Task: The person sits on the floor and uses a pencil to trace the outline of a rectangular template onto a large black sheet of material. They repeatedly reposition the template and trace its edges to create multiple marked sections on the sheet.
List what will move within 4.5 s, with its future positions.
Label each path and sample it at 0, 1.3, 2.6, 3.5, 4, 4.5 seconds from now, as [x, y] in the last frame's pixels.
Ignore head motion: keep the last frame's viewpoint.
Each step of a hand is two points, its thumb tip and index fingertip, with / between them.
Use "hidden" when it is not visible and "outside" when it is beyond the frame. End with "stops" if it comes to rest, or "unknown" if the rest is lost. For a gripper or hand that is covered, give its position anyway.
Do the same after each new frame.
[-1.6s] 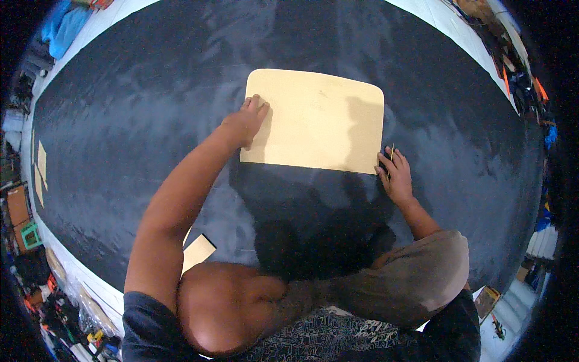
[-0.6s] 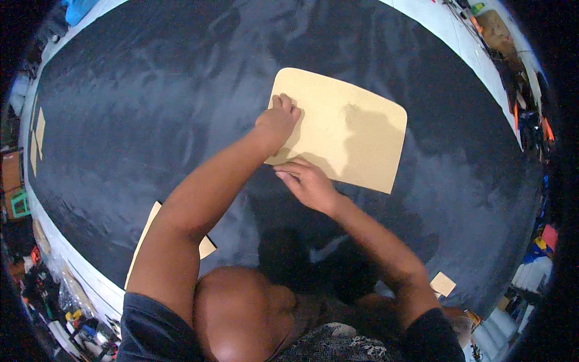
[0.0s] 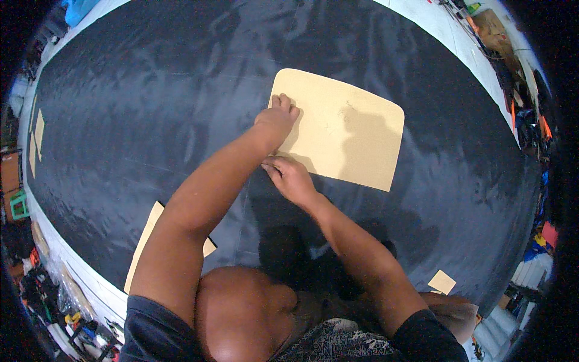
small pencil: hidden [333, 181] [397, 194] [397, 169] stops
left hand: [272, 144]/[290, 107] [267, 152]/[307, 111] [309, 153]/[302, 107] [308, 153]/[303, 106] [313, 153]/[306, 113] [319, 152]/[308, 122]
right hand: [266, 167]/[265, 162] [325, 178]/[326, 172] [391, 192]/[394, 190] [391, 182]/[393, 172] [388, 186]/[388, 174] [391, 187]/[392, 176]

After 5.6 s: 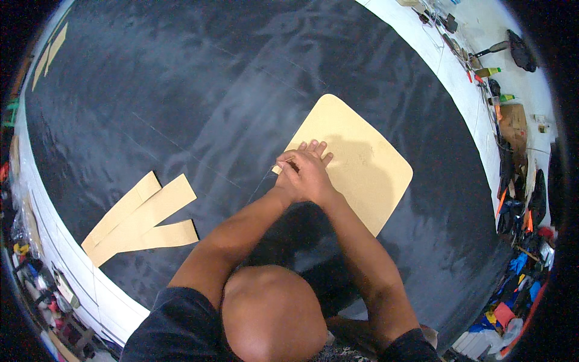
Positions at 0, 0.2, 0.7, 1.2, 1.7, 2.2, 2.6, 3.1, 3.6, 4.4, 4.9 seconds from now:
small pencil: [289, 164] [288, 165] [301, 138] [308, 127] [333, 97] [338, 97] [341, 98] [370, 123] [377, 134] [382, 141] [399, 160]
left hand: [325, 181]/[331, 151] [326, 182]/[330, 153] [329, 181]/[330, 146] [329, 186]/[326, 158] [330, 187]/[331, 157] [329, 187]/[330, 156] [330, 187]/[330, 156] [326, 187]/[326, 155] [323, 186]/[336, 151] [344, 187]/[358, 163] [344, 183]/[374, 169]
right hand: [283, 163]/[284, 160] [284, 166]/[285, 162] [296, 141]/[296, 140] [307, 127]/[310, 124] [329, 96]/[332, 95] [334, 94]/[337, 94] [336, 96]/[338, 94] [366, 121]/[369, 119] [375, 130]/[378, 129] [380, 140]/[381, 140] [398, 158]/[398, 159]

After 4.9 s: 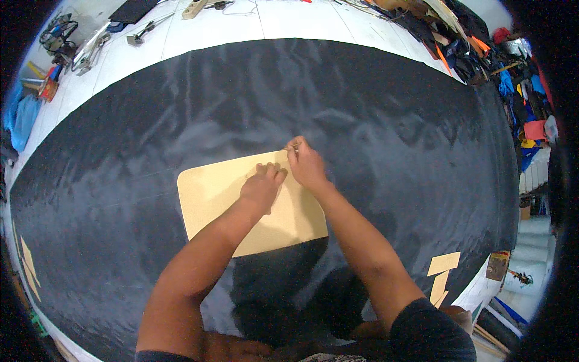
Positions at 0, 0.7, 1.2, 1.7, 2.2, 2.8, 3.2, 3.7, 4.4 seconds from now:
small pencil: [293, 148] [310, 147] [319, 153] [318, 166] [320, 186] [323, 211] [324, 228] [326, 229] hidden
left hand: [267, 212]/[281, 176] [291, 207]/[299, 172] [292, 206]/[305, 168] [290, 204]/[308, 169] [311, 218]/[308, 170] stops
right hand: [290, 148]/[293, 146] [306, 148]/[308, 145] [315, 153]/[317, 150] [317, 168]/[320, 165] [321, 189]/[321, 183] [328, 223]/[324, 216] [328, 232]/[327, 226] [328, 232]/[328, 227] [313, 154]/[311, 150]

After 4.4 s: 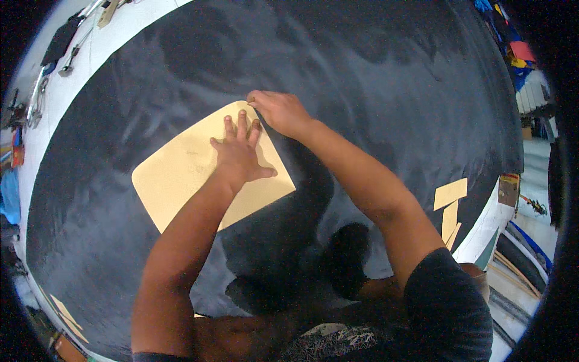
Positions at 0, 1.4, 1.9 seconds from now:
large tan rounded template: [214, 170] [182, 130] [175, 90]
left hand: [272, 174]/[255, 122] [196, 167]/[177, 145] [188, 119]/[168, 101]
right hand: [252, 103]/[251, 100] [315, 126]/[315, 118] [314, 133]/[315, 124]

